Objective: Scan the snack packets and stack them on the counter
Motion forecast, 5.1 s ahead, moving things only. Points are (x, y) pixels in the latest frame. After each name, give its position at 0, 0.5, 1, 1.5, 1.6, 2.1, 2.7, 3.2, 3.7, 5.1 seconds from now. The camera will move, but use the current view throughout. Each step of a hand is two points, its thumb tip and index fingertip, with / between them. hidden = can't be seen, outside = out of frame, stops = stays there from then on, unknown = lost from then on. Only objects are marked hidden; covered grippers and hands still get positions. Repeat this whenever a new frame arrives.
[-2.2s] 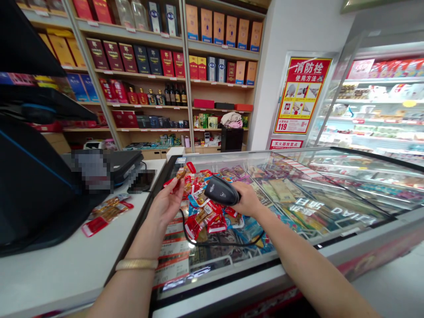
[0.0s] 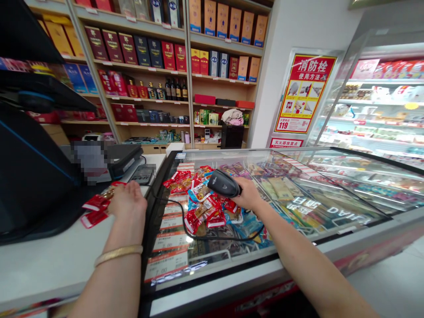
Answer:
red snack packet: (176, 179) (176, 179) (169, 168) (179, 172) (178, 172) (177, 174) (183, 176) (174, 177) hidden (111, 199)
red snack packet: hidden hidden hidden hidden hidden hidden hidden hidden (177, 180) (177, 170)
left hand: (126, 180)/(126, 177) (186, 188)/(190, 185) (180, 180)/(173, 173) (177, 180)/(177, 171) (172, 175)/(177, 170) (182, 172)/(175, 180) (192, 180)/(178, 186) (177, 173)/(168, 181) unknown

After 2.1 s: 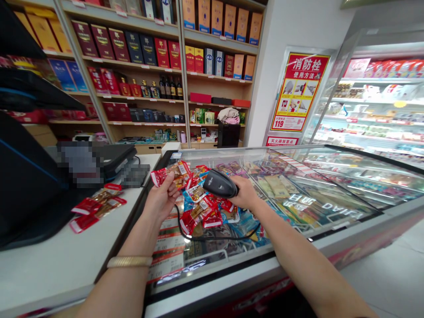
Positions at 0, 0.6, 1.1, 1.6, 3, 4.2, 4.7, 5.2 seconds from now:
red snack packet: (171, 175) (177, 177) (168, 178) hidden (101, 202) stops
red snack packet: hidden hidden hidden (172, 181) (171, 170) (182, 174) (128, 188) (60, 206)
left hand: (177, 172)/(170, 181) (187, 181)/(173, 187) (171, 174)/(162, 183) unknown

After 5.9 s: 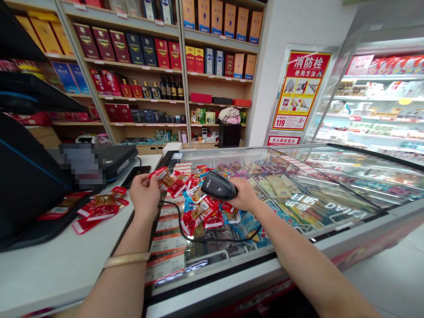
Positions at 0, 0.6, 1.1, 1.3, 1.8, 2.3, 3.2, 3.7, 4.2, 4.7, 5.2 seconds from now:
black barcode scanner: (219, 185) (217, 188) (216, 188) (216, 187) (217, 189) (218, 186) (220, 184) (218, 187) (215, 194) (214, 194) (217, 190)
red snack packet: (177, 177) (183, 174) (186, 174) (186, 174) (108, 181) (78, 199) stops
blue snack packet: hidden hidden hidden hidden (192, 190) (192, 190) (183, 181) (151, 193) (173, 198) (176, 198) (168, 185)
right hand: (223, 196)/(221, 189) (222, 199)/(220, 190) (222, 199)/(220, 191) (221, 199)/(220, 191) (222, 199)/(220, 192) (223, 196)/(221, 190) (222, 195)/(222, 187) (222, 198)/(220, 190) (219, 205)/(218, 196) (217, 205)/(222, 200) (220, 201)/(220, 195)

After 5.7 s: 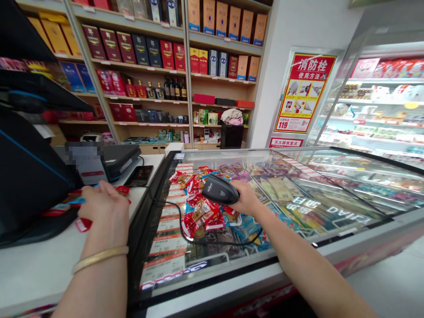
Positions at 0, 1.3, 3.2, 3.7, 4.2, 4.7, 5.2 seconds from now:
black barcode scanner: (220, 190) (221, 187) (222, 186) (223, 185) (225, 183) (226, 181) (222, 185)
red snack packet: (189, 185) (189, 183) hidden (75, 206) stops
red snack packet: hidden hidden (193, 229) (193, 229) (191, 217) (193, 185) (180, 178)
right hand: (224, 200)/(223, 194) (224, 198)/(223, 190) (223, 198)/(224, 191) (226, 195)/(225, 189) (227, 193)/(226, 185) (229, 192)/(227, 183) (227, 197)/(225, 189)

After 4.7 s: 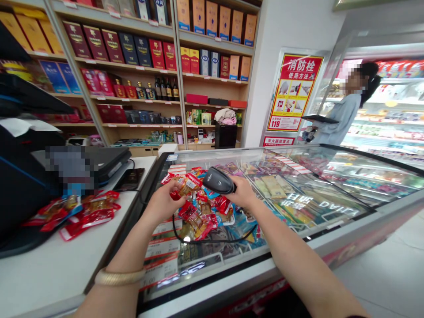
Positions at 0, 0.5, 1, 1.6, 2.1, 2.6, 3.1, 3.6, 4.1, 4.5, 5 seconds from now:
black barcode scanner: (219, 181) (215, 186) (214, 189) (214, 188) (215, 188) (217, 185) (217, 185) stops
red snack packet: (185, 187) (170, 181) (176, 182) (161, 177) (69, 193) (57, 207) stops
red snack packet: hidden hidden hidden hidden (174, 181) (174, 181) (176, 182) (173, 175) (176, 175) (176, 175) (125, 175)
left hand: (186, 198)/(182, 193) (171, 180)/(163, 180) (175, 181)/(166, 181) (159, 176)/(152, 180) (77, 191)/(74, 189) (169, 184)/(165, 185) (177, 187)/(175, 192) (157, 177)/(153, 180) (161, 178)/(157, 180) (160, 178)/(156, 180) (111, 186)/(105, 191)
right hand: (222, 192)/(220, 183) (220, 197)/(218, 189) (218, 200)/(216, 193) (219, 198)/(216, 191) (220, 197)/(217, 191) (222, 194)/(219, 187) (220, 196)/(217, 187) (220, 197)/(218, 190) stops

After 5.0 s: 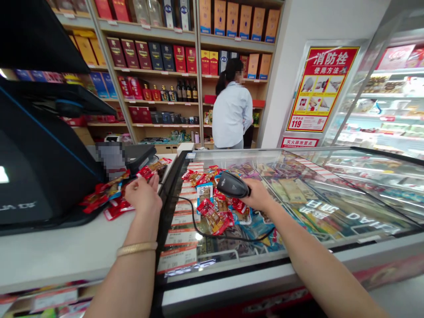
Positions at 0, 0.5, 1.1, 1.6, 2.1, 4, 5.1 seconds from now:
red snack packet: (154, 168) (132, 178) (99, 194) stops
blue snack packet: (205, 192) (205, 192) (205, 191) (202, 184) (199, 174) (147, 169) (131, 188)

